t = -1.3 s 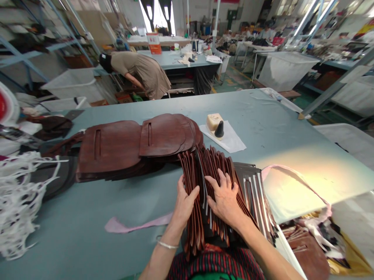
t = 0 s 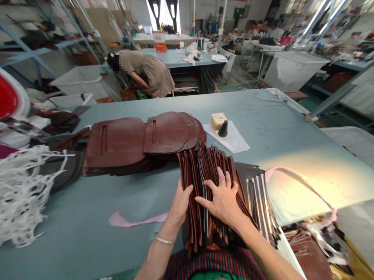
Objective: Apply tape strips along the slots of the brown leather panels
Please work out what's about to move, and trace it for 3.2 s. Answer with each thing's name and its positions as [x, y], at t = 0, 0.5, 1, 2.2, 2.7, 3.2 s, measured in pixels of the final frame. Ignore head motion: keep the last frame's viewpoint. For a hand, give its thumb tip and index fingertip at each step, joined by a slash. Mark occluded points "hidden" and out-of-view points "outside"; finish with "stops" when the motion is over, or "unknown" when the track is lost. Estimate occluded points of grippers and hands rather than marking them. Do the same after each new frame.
stack of taped leather panels: [259, 201] [259, 201] [259, 201] [259, 201] [258, 200] [243, 202]
left hand: [192, 184]/[189, 175] [190, 187]/[186, 177] [187, 183]/[188, 176] [181, 184]/[188, 175] [190, 185]/[193, 182] [195, 186]/[195, 183]
right hand: [198, 196]/[205, 184] [203, 194]/[207, 185] [203, 196]/[202, 183] [188, 199]/[195, 187] [253, 181]/[253, 178] [271, 196]/[272, 204]

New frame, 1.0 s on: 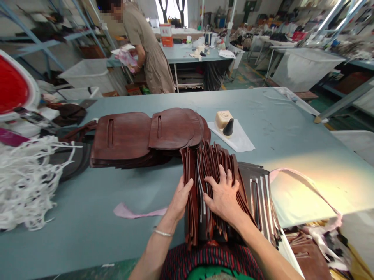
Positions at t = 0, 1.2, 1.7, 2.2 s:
stack of taped leather panels: [261, 201] [261, 201] [263, 200] [245, 201]
left hand: [192, 179]/[192, 172] [185, 179]/[192, 172] [194, 181]/[197, 178] [199, 182]/[199, 179]
right hand: [206, 193]/[206, 180] [192, 195]/[199, 184] [259, 181]/[259, 178] [275, 197]/[275, 205]

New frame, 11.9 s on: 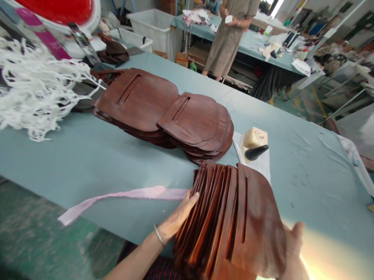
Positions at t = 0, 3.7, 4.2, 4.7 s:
stack of brown leather panels: [234, 222] [237, 236] [237, 238] [224, 237]
left hand: [197, 195]/[199, 187] [233, 213]/[215, 188] [228, 210]/[215, 190] [216, 203]/[211, 187]
right hand: [278, 215]/[260, 212] [269, 232]/[260, 216] [271, 235]/[262, 217] [257, 233]/[252, 211]

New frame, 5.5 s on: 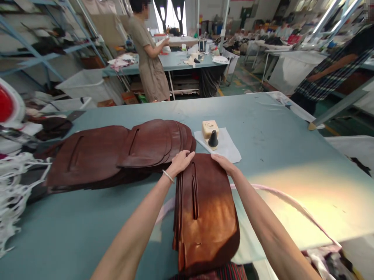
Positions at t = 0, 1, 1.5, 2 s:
stack of brown leather panels: [206, 210] [203, 213] [220, 195] [248, 199]
pink fabric strip: [166, 208] [162, 232] [161, 239] [174, 236]
left hand: [194, 155]/[191, 153] [175, 203]/[174, 208] [189, 202]/[194, 204] [217, 198]/[217, 200]
right hand: [212, 155]/[208, 157] [230, 204]/[232, 212] [245, 195]/[242, 197] [270, 184]/[268, 186]

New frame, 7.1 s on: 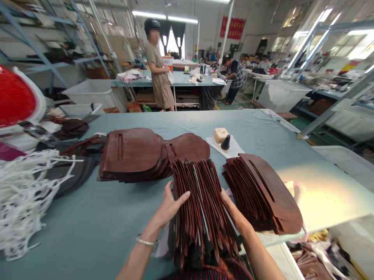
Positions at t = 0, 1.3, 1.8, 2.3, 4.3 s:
stack of brown leather panels: [202, 210] [186, 202] [189, 192] [193, 183] [194, 198]
left hand: [187, 193]/[173, 182] [177, 189]/[163, 187] unknown
right hand: [223, 194]/[214, 186] [198, 183]/[200, 176] unknown

